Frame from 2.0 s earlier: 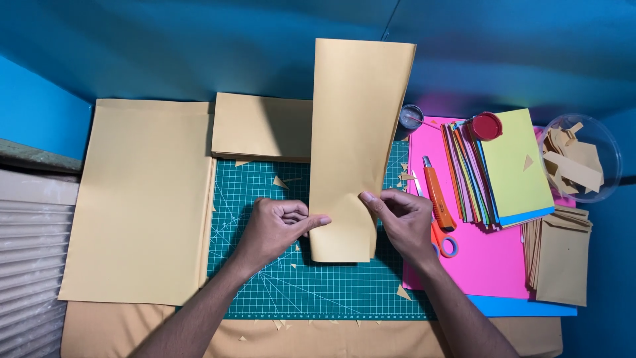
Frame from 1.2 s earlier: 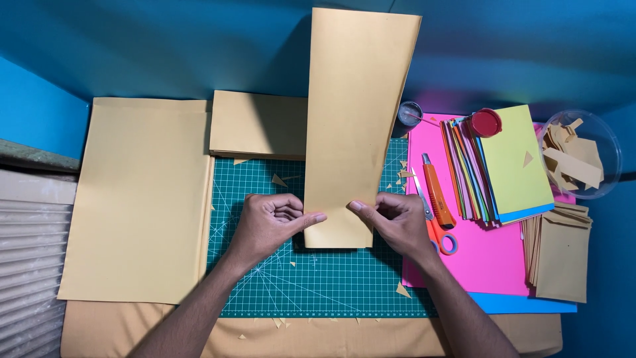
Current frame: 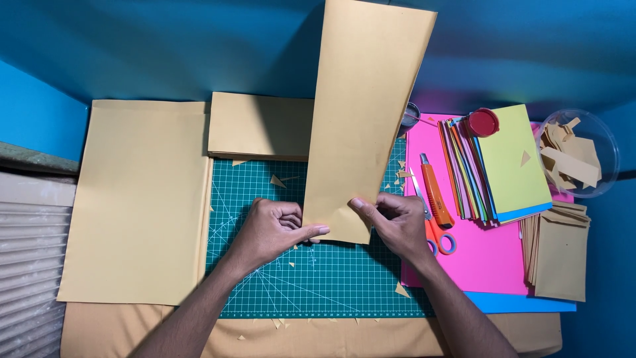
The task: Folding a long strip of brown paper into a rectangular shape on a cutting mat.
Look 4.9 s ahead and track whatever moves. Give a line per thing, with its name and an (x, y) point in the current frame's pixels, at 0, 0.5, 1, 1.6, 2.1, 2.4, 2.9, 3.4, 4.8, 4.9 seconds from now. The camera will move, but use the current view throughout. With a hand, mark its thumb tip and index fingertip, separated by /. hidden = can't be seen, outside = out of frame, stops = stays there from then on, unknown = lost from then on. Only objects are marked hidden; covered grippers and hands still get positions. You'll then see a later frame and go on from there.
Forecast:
long folded brown paper: (359, 129) (356, 129) (341, 138) (357, 131) (328, 150) (327, 151) (318, 162) (314, 169) (332, 185) (338, 190)
left hand: (321, 230)/(314, 226) (324, 229)/(317, 219) (323, 214)/(311, 223) (316, 228)/(310, 223) (321, 214)/(317, 207) (312, 202)/(310, 211) (307, 195)/(309, 194) (295, 189)/(295, 192) (307, 202)/(307, 204) (313, 207)/(313, 208)
right hand: (358, 204)/(358, 210) (357, 206)/(357, 210) (347, 211)/(350, 219) (360, 203)/(360, 209) (342, 215)/(347, 225) (340, 215)/(347, 229) (337, 223)/(345, 236) (382, 188)/(355, 182) (365, 197)/(359, 183) (348, 202)/(346, 196)

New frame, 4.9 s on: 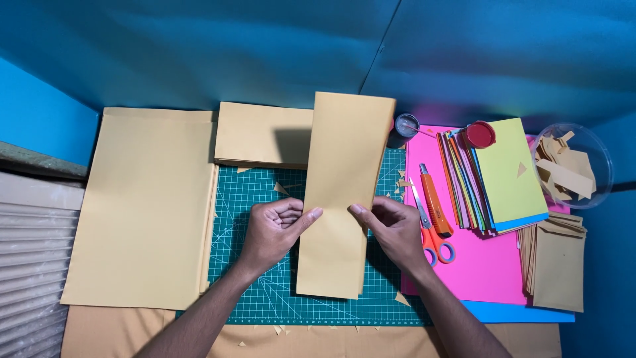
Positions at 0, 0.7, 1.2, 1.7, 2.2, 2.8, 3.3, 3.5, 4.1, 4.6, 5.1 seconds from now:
long folded brown paper: (341, 197) (330, 221) (331, 241) (331, 256) (330, 260) (329, 262) (329, 261) (330, 259) (321, 203) (329, 252) (320, 242)
left hand: (316, 214)/(316, 214) (303, 206)/(305, 211) (310, 208)/(312, 211) (299, 198)/(299, 197) (285, 187)/(285, 184) (284, 187)/(283, 183) (280, 182)/(279, 176) (280, 182)/(278, 174) (272, 182)/(215, 149) (319, 228)/(322, 219) (298, 217)/(304, 214)
right hand: (350, 209)/(348, 203) (346, 222)/(347, 227) (339, 217)/(336, 219) (349, 232)/(347, 233) (347, 240)/(345, 240) (345, 242)/(343, 241) (342, 243)/(342, 243) (343, 240)/(343, 241) (355, 218)/(349, 207) (350, 232)/(344, 223) (348, 218)/(339, 213)

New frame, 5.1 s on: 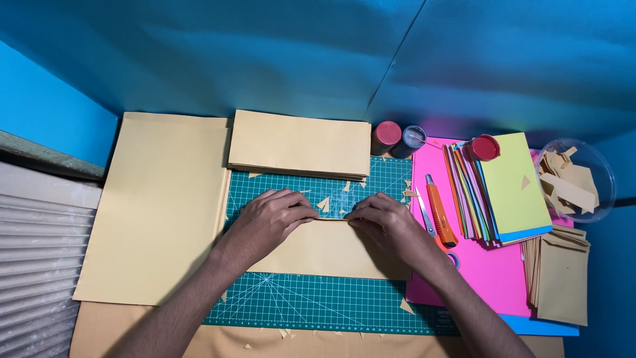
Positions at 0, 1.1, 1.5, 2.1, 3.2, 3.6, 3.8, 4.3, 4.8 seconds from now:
left hand: (307, 222)/(313, 219) (283, 223)/(295, 218) (276, 224)/(288, 221) (267, 227)/(281, 224) (265, 224)/(286, 197) (267, 226)/(284, 197) (260, 223)/(274, 208) (241, 231)/(262, 218) (275, 241)/(287, 209)
right hand: (355, 224)/(347, 219) (384, 232)/(374, 216) (388, 233)/(375, 227) (407, 243)/(393, 234) (346, 247)/(331, 218) (345, 252)/(328, 216) (347, 248)/(326, 216) stops

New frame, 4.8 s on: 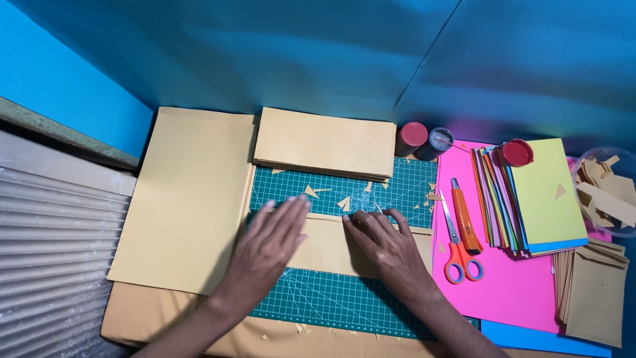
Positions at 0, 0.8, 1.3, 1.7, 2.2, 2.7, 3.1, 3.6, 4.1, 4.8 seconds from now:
left hand: (296, 236)/(310, 205) (342, 258)/(344, 217) (342, 261)/(339, 217) (313, 251)/(293, 207) (320, 240)/(332, 206) (333, 241)/(340, 214) (324, 247)/(348, 217) (319, 244)/(298, 210) (300, 235)/(279, 198) (309, 252)/(294, 210)
right hand: (366, 247)/(347, 217) (374, 254)/(356, 224) (400, 254)/(410, 229) (397, 257)/(412, 230) (396, 251)/(406, 228) (388, 255)/(368, 219) (385, 257)/(364, 222) (384, 259)/(408, 228) stops

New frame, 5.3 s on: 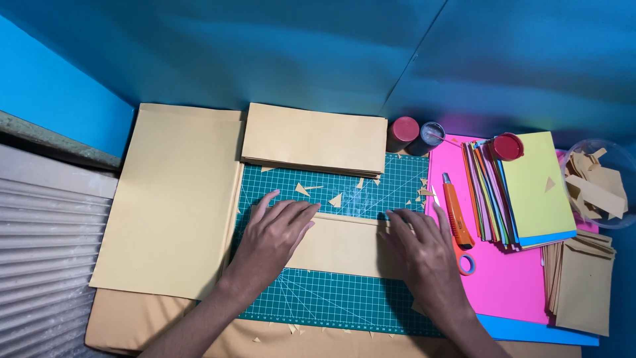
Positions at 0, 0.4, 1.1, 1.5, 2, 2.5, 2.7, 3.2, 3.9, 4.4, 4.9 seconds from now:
long folded brown paper: (335, 246) (334, 244) (348, 190) (349, 193) (348, 200) (352, 205) (352, 207) (346, 203) (348, 200) (373, 229) (373, 230)
left hand: (307, 227)/(317, 204) (299, 221)/(315, 208) (344, 219)/(310, 189) (355, 208)/(347, 187) (360, 214)/(353, 193) (366, 221)/(360, 195) (366, 224)/(359, 195) (361, 220)/(355, 193) (362, 220)/(356, 193) (378, 245)/(378, 218) (378, 246)/(379, 218)
right hand: (393, 240)/(390, 214) (349, 224)/(339, 215) (389, 194)/(384, 187) (391, 201)/(386, 185) (386, 206)/(383, 191) (380, 209)/(387, 187) (381, 208)/(388, 184) (384, 212)/(378, 195) (383, 214)/(381, 192) (399, 195)/(392, 186) (398, 197)/(395, 189)

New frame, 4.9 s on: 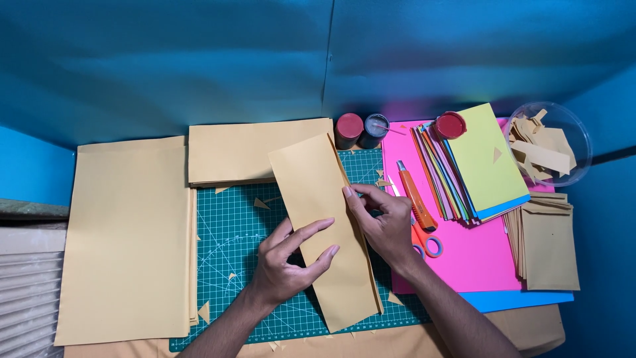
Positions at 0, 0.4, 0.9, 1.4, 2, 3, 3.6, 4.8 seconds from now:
long folded brown paper: (328, 234) (328, 234) (329, 238) (335, 244) (331, 244) (316, 248) (315, 247) (294, 248)
left hand: (335, 249)/(329, 221) (335, 248)/(329, 221) (275, 218)/(212, 173) (272, 225)/(278, 220) (261, 228)/(274, 222) (242, 244)/(255, 231) (248, 249)/(278, 214) (265, 237)/(279, 228)
right hand: (348, 196)/(345, 188) (347, 197)/(346, 188) (336, 207)/(325, 186) (301, 216)/(298, 221) (307, 221)/(298, 218) (326, 234)/(312, 227) (353, 237)/(338, 216) (368, 232)/(357, 225)

